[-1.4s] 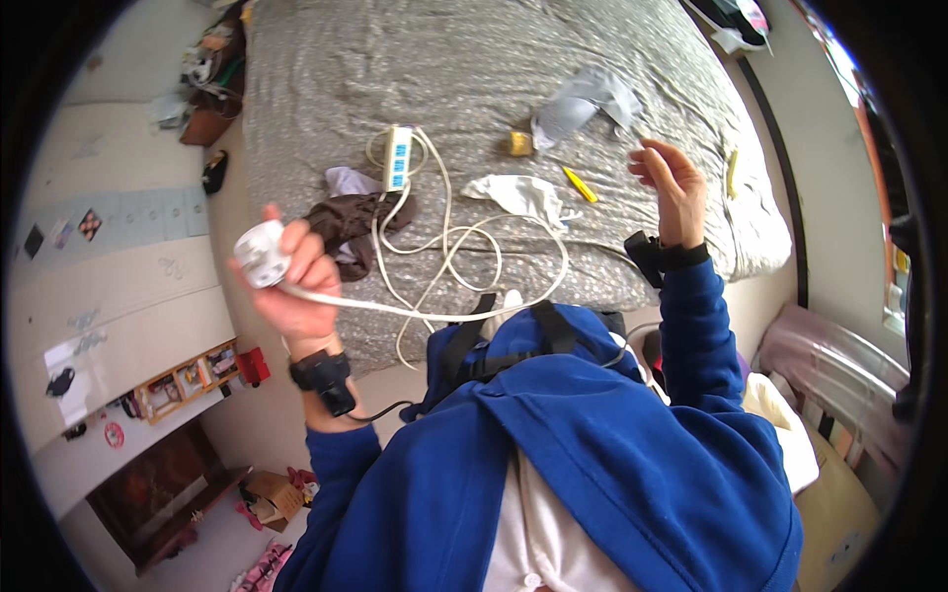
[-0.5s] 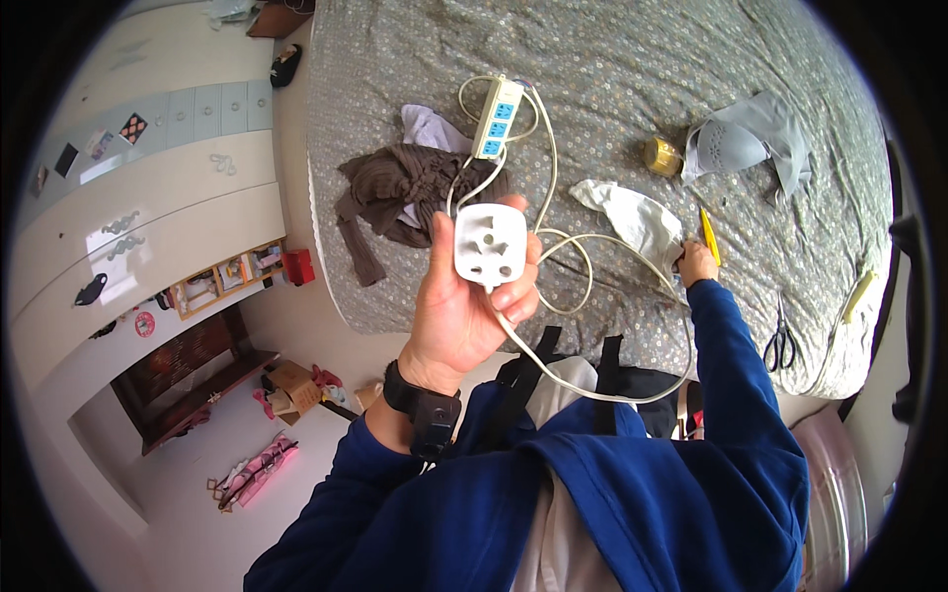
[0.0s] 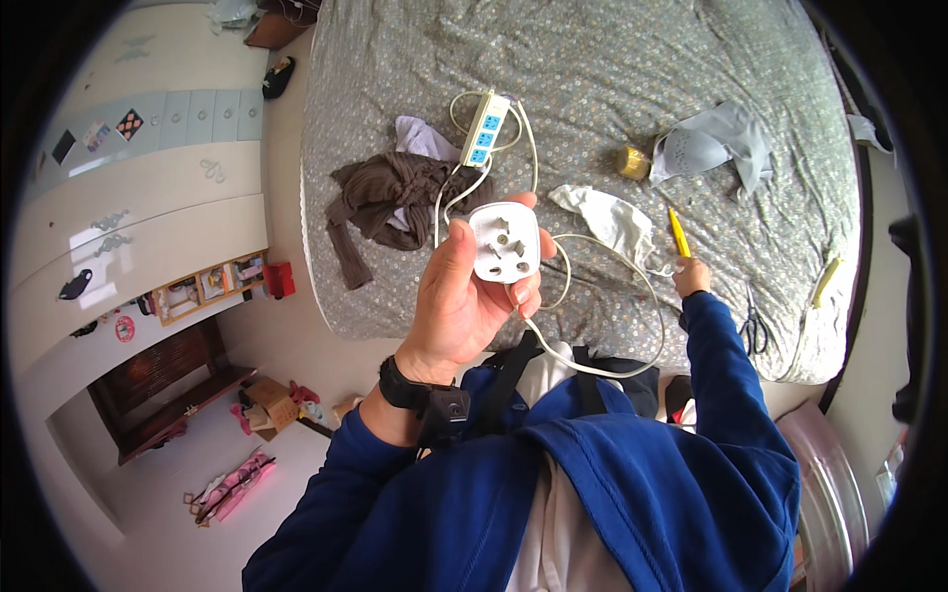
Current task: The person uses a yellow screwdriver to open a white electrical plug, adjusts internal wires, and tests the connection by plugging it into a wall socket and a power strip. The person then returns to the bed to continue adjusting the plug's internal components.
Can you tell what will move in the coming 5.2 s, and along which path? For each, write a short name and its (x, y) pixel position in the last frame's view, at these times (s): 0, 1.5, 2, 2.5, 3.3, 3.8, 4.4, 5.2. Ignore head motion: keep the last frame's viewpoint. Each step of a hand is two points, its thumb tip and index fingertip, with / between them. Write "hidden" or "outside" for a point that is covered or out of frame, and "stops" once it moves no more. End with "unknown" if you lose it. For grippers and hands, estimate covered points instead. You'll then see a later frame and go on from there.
white three-pin plug: (505, 243) (409, 517) (417, 457) (445, 474) (445, 546) (473, 494) (482, 485) (481, 449)
small metal screw: hidden hidden hidden (517, 522) (506, 500) (510, 502) (516, 485) (524, 463)
left hand: (440, 217)/(527, 197) (300, 510)/(509, 462) (282, 383)/(447, 446) (289, 401)/(489, 463) (277, 500)/(519, 524) (306, 439)/(536, 462) (312, 458)/(545, 465) (323, 393)/(525, 404)
right hand: (677, 270)/(677, 263) (523, 583)/outside (527, 519)/(503, 523) (525, 532)/(520, 525) (512, 509)/(531, 503) (505, 513)/(533, 488) (513, 512)/(506, 431) (519, 473)/(551, 455)

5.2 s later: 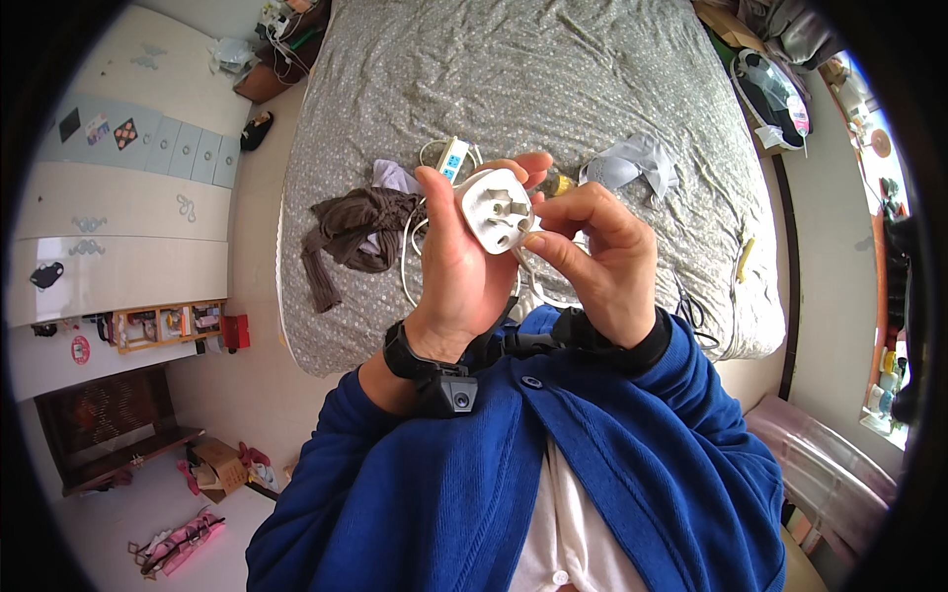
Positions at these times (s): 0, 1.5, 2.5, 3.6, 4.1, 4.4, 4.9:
white three-pin plug: (496, 210) (505, 219) (505, 225) (505, 228) (508, 228) (500, 220) (509, 220)
small metal screw: (523, 235) (512, 260) (518, 265) (511, 263) (506, 256) (504, 252) (514, 225)
left hand: (403, 172)/(519, 164) (406, 176)/(534, 174) (401, 179)/(534, 191) (398, 183)/(535, 195) (412, 181)/(542, 193) (404, 177)/(529, 182) (416, 179)/(534, 189)
right hand: (521, 245)/(538, 224) (511, 280)/(529, 266) (521, 282)/(537, 271) (511, 276)/(524, 244) (512, 266)/(503, 225) (520, 253)/(500, 222) (504, 253)/(499, 225)

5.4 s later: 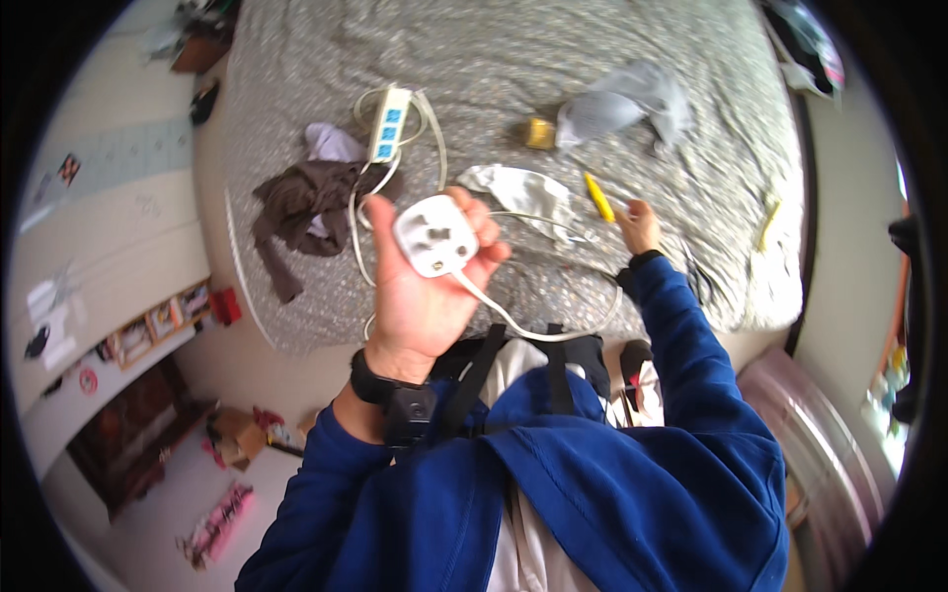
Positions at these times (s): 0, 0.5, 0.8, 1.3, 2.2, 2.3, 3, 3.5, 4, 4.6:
white three-pin plug: (436, 235) (438, 193) (360, 216) (256, 391) (288, 487) (287, 487) (284, 494) (287, 473) (296, 461) (282, 471)
yellow screwdriver: (598, 198) (600, 172) (712, 191) outside outside outside outside outside outside (369, 591)
small metal screw: (437, 265) (446, 224) (371, 266) (289, 432) (323, 508) (322, 508) (319, 514) hidden hidden hidden
left hand: (358, 194)/(459, 202) (344, 155)/(464, 157) (245, 169)/(390, 164) (127, 310)/(274, 356) (148, 407)/(290, 484) (149, 405)/(288, 487) (146, 423)/(291, 479) (154, 419)/(298, 438) (162, 409)/(295, 428) (159, 433)/(278, 439)
right hand: (614, 210)/(628, 204) (608, 183)/(608, 178) (743, 256)/(740, 207) (476, 591)/outside outside outside outside outside outside outside

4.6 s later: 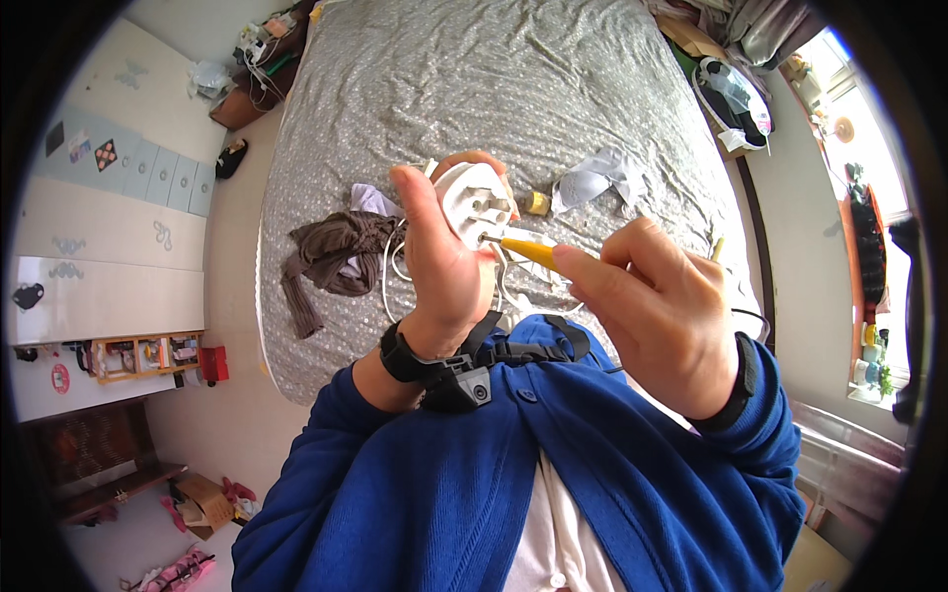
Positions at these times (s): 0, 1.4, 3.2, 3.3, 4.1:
white three-pin plug: (474, 204) (457, 214) (463, 242) (468, 246) (450, 207)
yellow screwdriver: (539, 255) (522, 261) (511, 300) (510, 301) (601, 277)
left hand: (378, 170)/(492, 172) (356, 191)/(467, 171) (359, 219)/(480, 195) (362, 221)/(482, 197) (388, 171)/(471, 183)
right hand: (596, 291)/(572, 260) (566, 287)/(567, 262) (549, 334)/(568, 326) (543, 336)/(566, 328) (564, 291)/(581, 277)

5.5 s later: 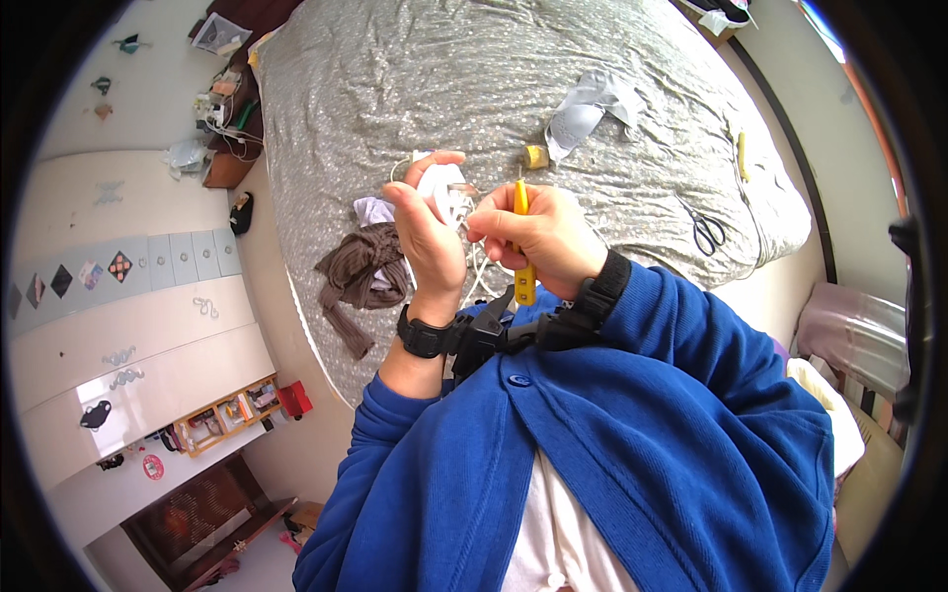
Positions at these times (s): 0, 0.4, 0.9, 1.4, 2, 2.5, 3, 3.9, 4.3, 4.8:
white three-pin plug: (441, 194) (440, 201) (450, 198) (419, 205) (430, 214) (443, 214) (426, 266) (406, 373) (404, 397) (393, 466)
white corded power strip with blue sockets: hidden (405, 174) (405, 174) (405, 174) (405, 174) (405, 174) (405, 174) (405, 174) (373, 257) (394, 246)
yellow screwdriver: (523, 244) (517, 243) (524, 237) (530, 229) (529, 227) (535, 238) (642, 212) (468, 272) (453, 267) (417, 256)
left hand: (375, 190)/(452, 156) (372, 201)/(454, 161) (379, 199)/(462, 159) (344, 198)/(426, 167) (342, 205)/(441, 172) (357, 196)/(456, 179) (386, 266)/(426, 243) (378, 387)/(392, 359) (380, 408)/(393, 382) (375, 478)/(376, 456)
right hand: (471, 218)/(479, 218) (461, 229)/(472, 224) (474, 228)/(484, 223) (470, 227)/(484, 226) (468, 237)/(479, 234) (487, 221)/(495, 226) (614, 189)/(620, 183) (457, 293)/(469, 268) (453, 291)/(460, 277) (388, 240)/(383, 244)

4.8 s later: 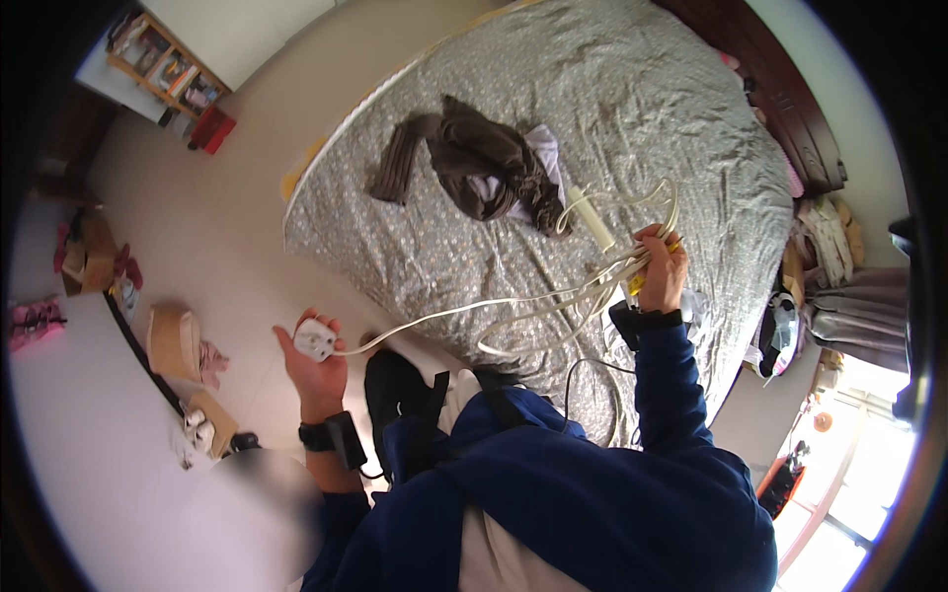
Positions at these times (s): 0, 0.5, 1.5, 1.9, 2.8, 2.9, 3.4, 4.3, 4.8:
white three-pin plug: (314, 340) (143, 264) (153, 42) outside outside outside outside outside outside
white corded power strip with blue sockets: (591, 218) (503, 183) (348, 47) (305, 71) outside outside outside (652, 5) (652, 5)
yellow screwdriver: (644, 275) (555, 117) outside outside outside outside outside outside outside
left hand: (272, 327)/(309, 309) (128, 263)/(141, 245) (150, 41)/(162, 33) outside outside outside outside outside outside
right hand: (647, 240)/(642, 236) (581, 33)/(588, 29) outside unknown

